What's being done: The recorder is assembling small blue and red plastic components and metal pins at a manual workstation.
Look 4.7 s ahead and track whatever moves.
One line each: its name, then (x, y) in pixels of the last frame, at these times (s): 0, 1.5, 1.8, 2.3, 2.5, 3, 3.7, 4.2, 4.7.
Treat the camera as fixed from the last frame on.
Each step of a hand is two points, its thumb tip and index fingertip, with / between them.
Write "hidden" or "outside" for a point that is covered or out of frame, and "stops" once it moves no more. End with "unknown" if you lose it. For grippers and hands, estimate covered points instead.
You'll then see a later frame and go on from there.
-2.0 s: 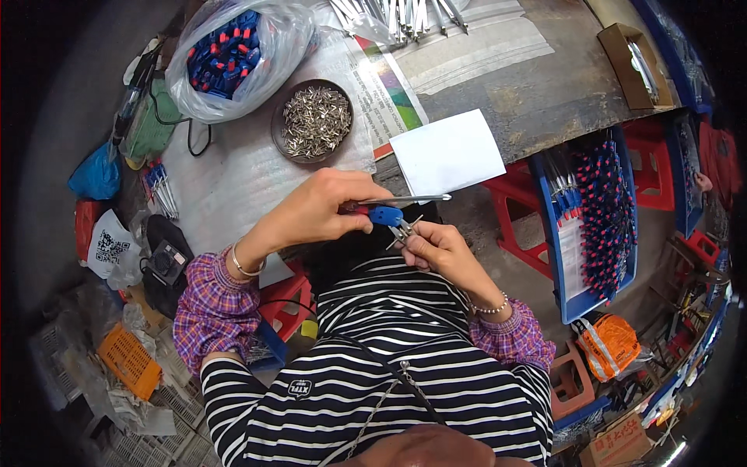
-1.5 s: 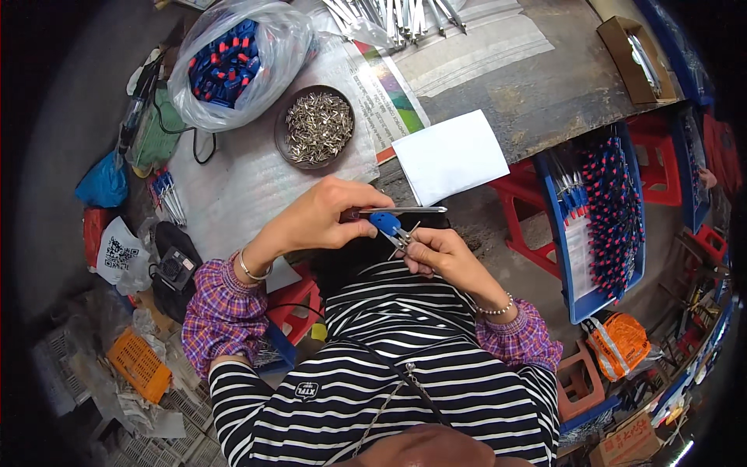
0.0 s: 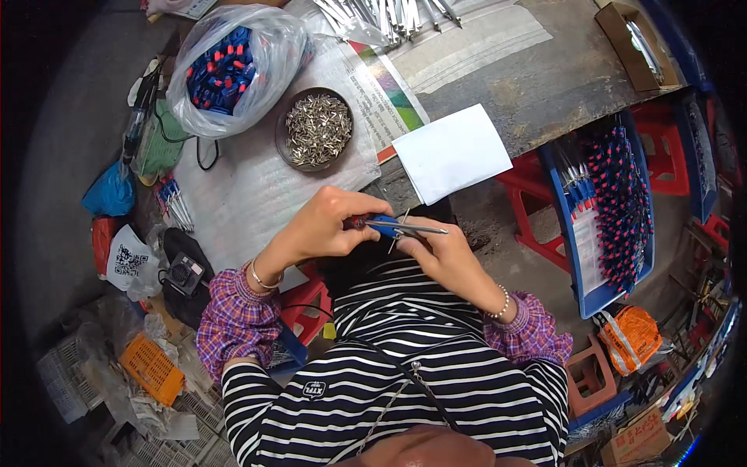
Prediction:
red-handled screwdriver: (394, 225) (387, 219) (385, 216) (381, 218) (379, 221) (377, 224) stops
right hand: (403, 244)/(401, 242) (408, 245)/(406, 226) (412, 242)/(411, 220) (410, 245)/(409, 222) (410, 246)/(409, 226) (409, 249)/(411, 229) stops

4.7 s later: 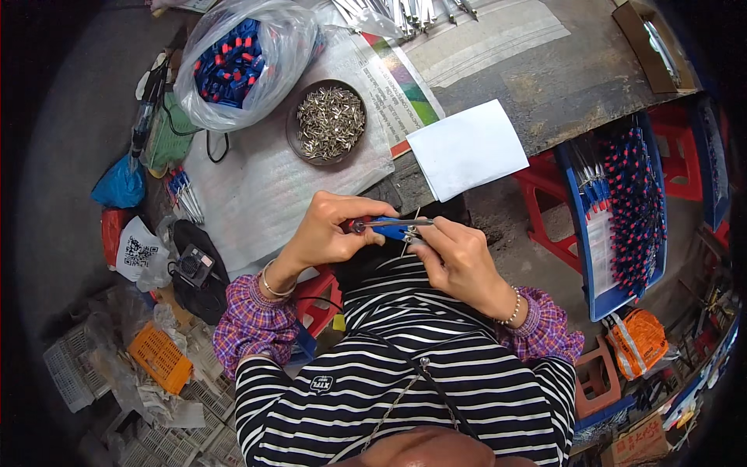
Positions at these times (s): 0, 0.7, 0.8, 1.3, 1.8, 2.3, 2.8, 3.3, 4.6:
red-handled screwdriver: (386, 223) (385, 225) (384, 225) (384, 224) (382, 227) (381, 226) (381, 226) (380, 227) (339, 113)
left hand: (379, 237)/(391, 212) (377, 237)/(391, 212) (377, 237)/(390, 212) (377, 238)/(391, 213) (375, 238)/(388, 215) (374, 239)/(385, 214) (376, 241)/(384, 216) (374, 241)/(387, 218) (331, 129)/(326, 118)

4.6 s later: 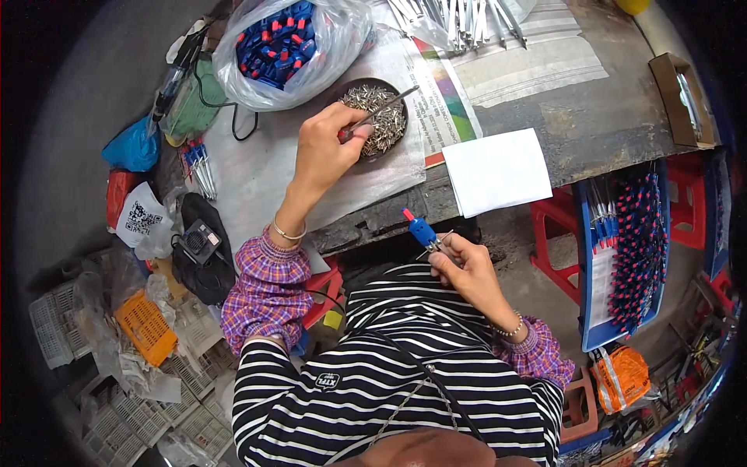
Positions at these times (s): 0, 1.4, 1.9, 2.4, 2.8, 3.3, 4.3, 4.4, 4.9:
red-handled screwdriver: (377, 113) (429, 224) (417, 183) (339, 137) (357, 116) (328, 106) (379, 134) (387, 150) (422, 192)
metal compass with blue and red head: (433, 246) (432, 238) (431, 242) (443, 235) stops
left hand: (367, 127)/(364, 116) (409, 222)/(414, 211) (414, 233)/(414, 199) (364, 167)/(367, 143) (353, 139)/(350, 126) (341, 136)/(342, 128) (383, 173)/(384, 165) (391, 191)/(391, 185) (415, 223)/(411, 219)
right hand: (431, 257)/(428, 245) (433, 249)/(428, 247) (433, 253)/(428, 236) (445, 246)/(436, 233) (440, 249)/(433, 237) (440, 247)/(433, 237) (444, 242)/(437, 230) stops

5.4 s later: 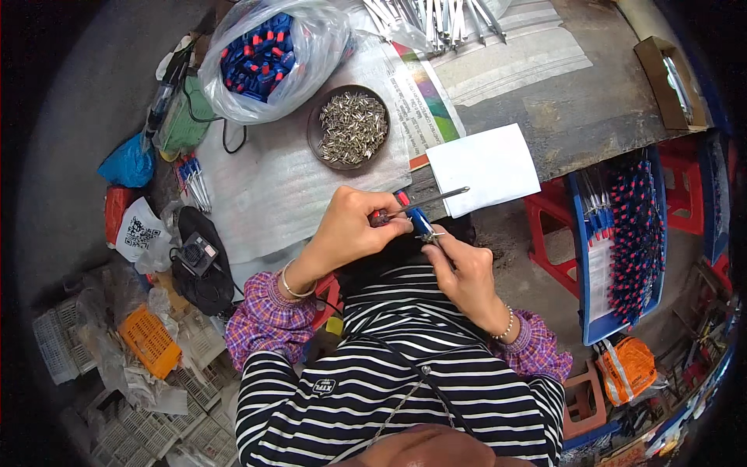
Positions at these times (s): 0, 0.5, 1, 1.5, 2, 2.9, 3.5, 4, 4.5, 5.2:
red-handled screwdriver: (418, 204) (412, 184) (407, 159) (413, 207) (446, 193) (403, 177) (401, 176) (411, 154) (194, 167) (176, 144)
metal compass with blue and red head: (430, 236) (432, 236) (480, 219) (483, 216) (487, 211) (470, 215) (481, 212) (443, 238) (196, 234) (199, 182)
left hand: (405, 224)/(397, 219) (408, 225)/(399, 199) (439, 178)/(446, 177) (461, 209)/(474, 210) (480, 208)/(487, 199) (451, 197)/(466, 187) (451, 189)/(459, 182) (433, 199)/(432, 192) (206, 174)/(209, 169) (195, 151)/(195, 146)
right hand: (432, 247)/(430, 226) (435, 248)/(427, 245) (476, 227)/(468, 234) (466, 225)/(457, 230) (466, 223)/(457, 229) (466, 222)/(458, 228) (468, 218)/(460, 225) (452, 239)/(448, 244) (420, 246)/(411, 227) (425, 246)/(419, 234)

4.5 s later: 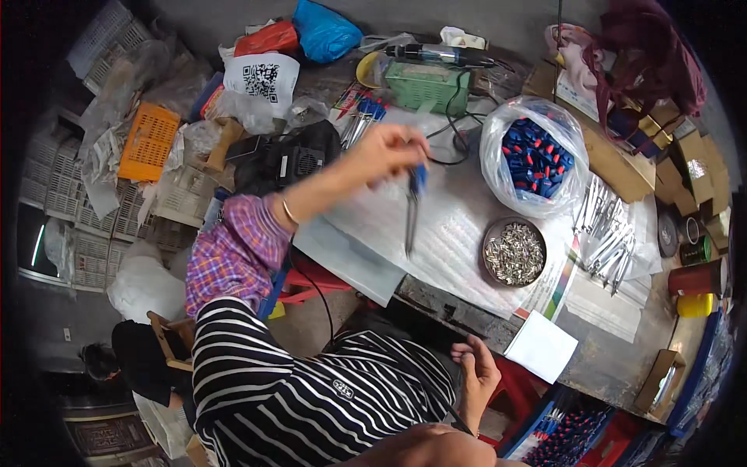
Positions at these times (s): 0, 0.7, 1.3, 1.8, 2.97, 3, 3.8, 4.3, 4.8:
red-handled screwdriver: (423, 139) (381, 80) (398, 109) (398, 117) (501, 187) (500, 187) (508, 174) (523, 148) (554, 114)
metal compass with blue and red head: (414, 201) (374, 132) (384, 136) stops
left hand: (424, 156)/(428, 155) (384, 104)/(386, 100) (388, 129)/(389, 122) (383, 139)/(391, 120) (487, 197)/(495, 194) (487, 198)/(495, 195) (496, 192)/(500, 191) (511, 170)/(516, 164) (536, 135)/(544, 117)
right hand: (466, 354)/(470, 337) (465, 355)/(466, 344) (462, 360)/(462, 349) (462, 362)/(462, 351) (459, 380)/(463, 376) (458, 380)/(462, 376) (465, 358)/(470, 354) (531, 321)/(532, 300) (560, 207)/(556, 191)

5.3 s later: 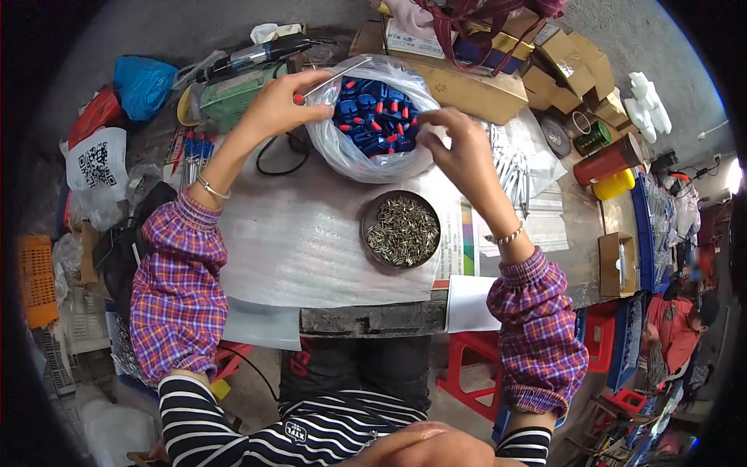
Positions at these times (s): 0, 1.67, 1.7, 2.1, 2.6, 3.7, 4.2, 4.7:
red-handled screwdriver: (330, 79) (341, 162) (341, 165) (347, 183) (341, 161) (291, 108) (270, 121) (364, 205)
bare metal compass legs: hidden hidden hidden hidden hidden (522, 189) (513, 180) (515, 245)
left hand: (326, 111)/(329, 74) (324, 162)/(336, 148) (322, 167)/(334, 154) (315, 180)/(334, 163) (314, 171)/(330, 156) (292, 134)/(305, 124) (283, 140)/(297, 132) (377, 233)/(392, 228)
right hand: (420, 139)/(422, 118) (431, 176)/(425, 163) (431, 180)/(426, 167) (430, 189)/(421, 172) (444, 169)/(435, 156) (525, 185)/(523, 177) (515, 191)/(518, 187) (516, 262)/(511, 249)

